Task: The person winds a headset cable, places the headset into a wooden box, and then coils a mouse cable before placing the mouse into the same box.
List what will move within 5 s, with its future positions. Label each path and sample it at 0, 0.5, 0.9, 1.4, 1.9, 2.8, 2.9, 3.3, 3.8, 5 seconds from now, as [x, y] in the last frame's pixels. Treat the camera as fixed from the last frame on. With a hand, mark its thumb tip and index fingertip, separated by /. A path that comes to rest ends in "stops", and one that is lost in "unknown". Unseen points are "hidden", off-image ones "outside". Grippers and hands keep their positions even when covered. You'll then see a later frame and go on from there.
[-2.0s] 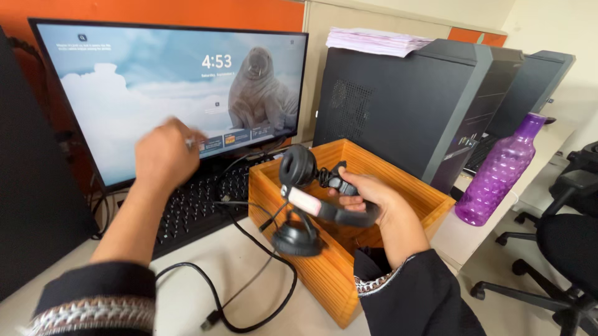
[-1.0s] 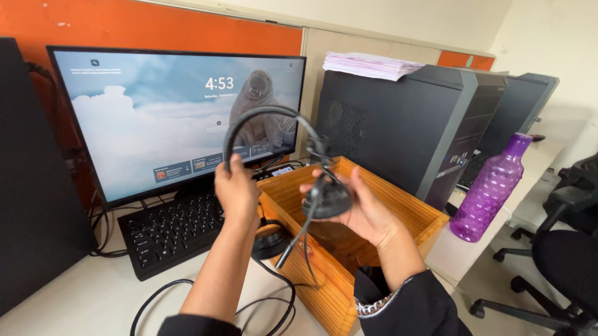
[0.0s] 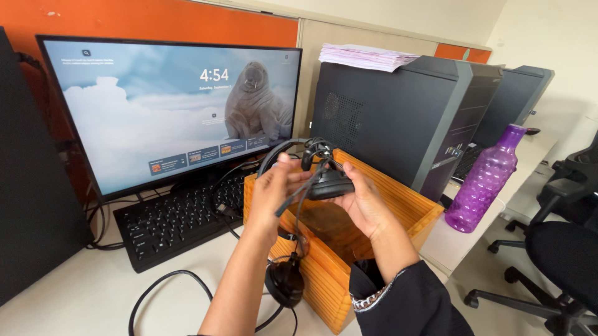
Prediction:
black headset with microphone: [299, 187] [300, 182] [288, 155] [280, 146] [292, 150] [282, 177] [276, 172] [262, 167] [261, 171] [242, 161]
left hand: [284, 156]/[302, 164] [332, 150]/[329, 155] [323, 118]/[323, 122] [309, 95]/[307, 102] [315, 99]/[320, 110] [328, 181]/[314, 174] [325, 168]/[314, 155] [296, 132]/[289, 127] [302, 143]/[284, 132] [283, 131]/[270, 111]
right hand: [348, 162]/[328, 167] [368, 167]/[359, 160] [329, 204]/[311, 180] [354, 166]/[351, 158] [355, 166]/[349, 156] [401, 126]/[387, 119] [393, 109]/[380, 110] [318, 170]/[305, 162] [291, 201]/[290, 202] [400, 170]/[389, 169]

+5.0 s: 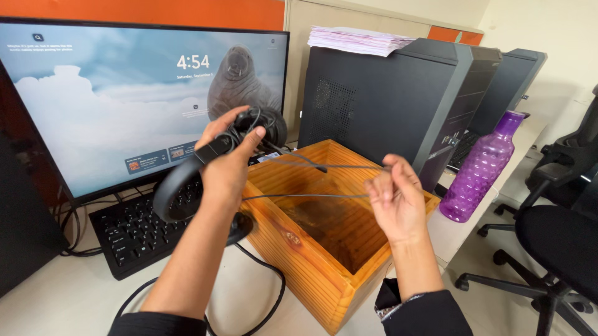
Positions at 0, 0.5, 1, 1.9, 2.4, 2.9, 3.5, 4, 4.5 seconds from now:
black headset with microphone: [220, 163] [232, 136] [216, 159] [266, 195] [240, 179] [222, 175] [255, 181] [257, 187] [229, 181]
left hand: [264, 129]/[249, 106] [237, 80]/[234, 74] [223, 129]/[217, 116] [308, 172]/[310, 170] [271, 155]/[264, 141] [236, 142]/[226, 133] [263, 147]/[280, 151] [295, 167]/[294, 162] [246, 147]/[237, 141]
right hand: [391, 166]/[379, 165] [325, 187]/[328, 153] [345, 211]/[335, 196] [313, 149]/[306, 161] [303, 155]/[287, 142] [277, 191]/[276, 196] [297, 188]/[296, 186] [309, 149]/[318, 153] [292, 174]/[278, 164]

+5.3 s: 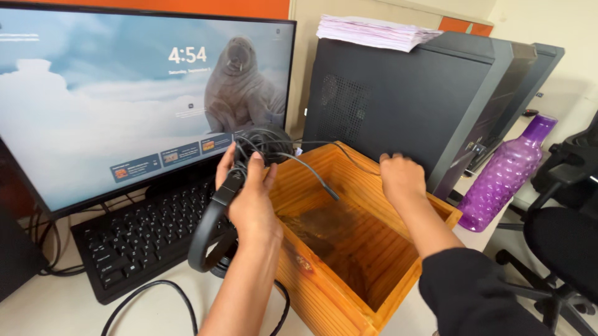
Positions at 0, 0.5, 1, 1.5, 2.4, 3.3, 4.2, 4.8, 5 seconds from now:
black headset with microphone: [235, 187] [239, 183] [241, 184] [209, 177] [242, 190] [251, 193] [235, 180] [263, 207] [267, 206]
left hand: [256, 155]/[238, 143] [260, 155]/[242, 141] [269, 156]/[256, 139] [216, 146]/[199, 138] [265, 155]/[276, 154] [302, 180]/[284, 146] [219, 137]/[246, 130] [218, 137]/[271, 163] [244, 140]/[291, 166]
right hand: [394, 171]/[388, 166] [366, 116]/[359, 113] [362, 87]/[324, 87] [272, 162]/[252, 196] [296, 177]/[275, 159] [301, 146]/[299, 136] [272, 196]/[277, 206] [282, 193]/[272, 189] [287, 182]/[277, 166]

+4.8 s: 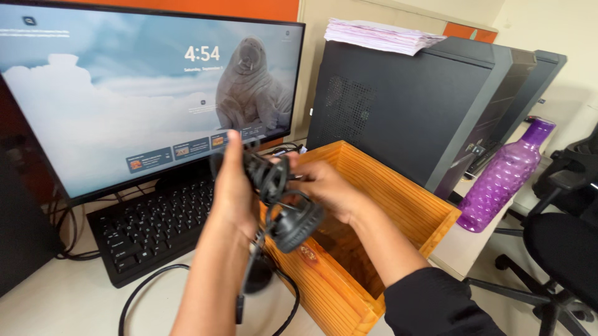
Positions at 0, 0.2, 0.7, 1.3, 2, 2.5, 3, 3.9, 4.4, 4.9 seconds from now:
black headset with microphone: [266, 201] [270, 200] [264, 206] [289, 175] [299, 159] [316, 146] [300, 150] [262, 143] [278, 145] [305, 154]
left hand: [225, 131]/[276, 157] [251, 134]/[294, 161] [258, 142]/[276, 171] [263, 257]/[235, 164] [238, 248]/[236, 195] [265, 151]/[305, 154] [289, 159]/[281, 147] [293, 158]/[254, 140] [311, 172]/[270, 150] [329, 168]/[296, 159]
right hand: [285, 187]/[276, 183] [290, 177]/[281, 162] [277, 193]/[272, 156] [329, 141]/[331, 117] [362, 131]/[355, 105] [374, 146]/[361, 117] [346, 151]/[334, 129] [299, 184]/[311, 113] [317, 151]/[317, 135] [332, 149]/[330, 154]

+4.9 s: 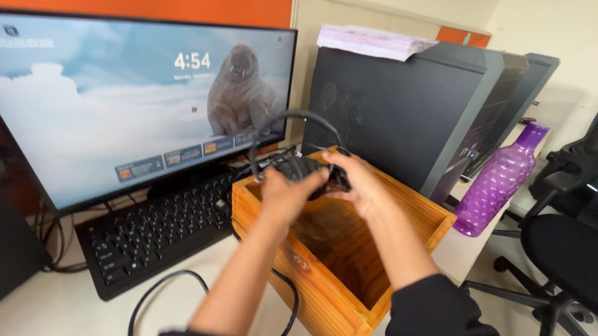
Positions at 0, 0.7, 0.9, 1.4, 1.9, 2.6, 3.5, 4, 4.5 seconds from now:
black headset with microphone: [299, 159] [340, 190] [349, 207] [345, 214] [336, 267] stops
thick black cable: [204, 285] [204, 285] [204, 285] [204, 285] outside [193, 317] [203, 299] [212, 282] [214, 285]
left hand: [325, 173]/[292, 164] [328, 179]/[315, 178] [343, 200]/[326, 195] [326, 199]/[314, 190] [209, 246]/[202, 219] [165, 260]/[162, 252] [152, 281]/[145, 228] [241, 308]/[186, 230] [242, 303]/[201, 238]
right hand: [327, 154]/[327, 159] [352, 185]/[352, 195] [353, 190]/[356, 201] [357, 192]/[364, 205] [303, 167]/[309, 169] [211, 288]/[194, 264] [206, 300]/[207, 293] [238, 258]/[229, 243] [269, 251]/[227, 231]

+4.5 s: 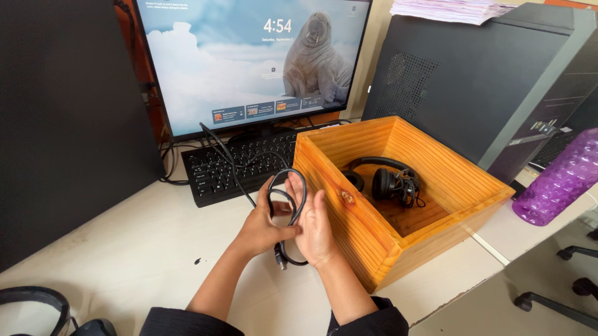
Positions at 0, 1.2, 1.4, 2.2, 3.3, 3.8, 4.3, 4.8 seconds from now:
thick black cable: [280, 205] [271, 195] [261, 193] [245, 203] [268, 199] [242, 205] [244, 194] [231, 207]
left hand: [297, 232]/[270, 179] [254, 181]/[255, 191] [234, 175]/[229, 190] [244, 178]/[230, 134] [293, 199]/[297, 195] [296, 196]/[282, 154] [284, 212]/[277, 138] [253, 211]/[272, 168]
right hand: [325, 189]/[292, 174] [287, 206]/[282, 205] [285, 209]/[278, 203] [256, 261]/[253, 234] [299, 199]/[300, 186] [259, 235]/[256, 221] [275, 214]/[263, 210] [267, 208]/[258, 214]

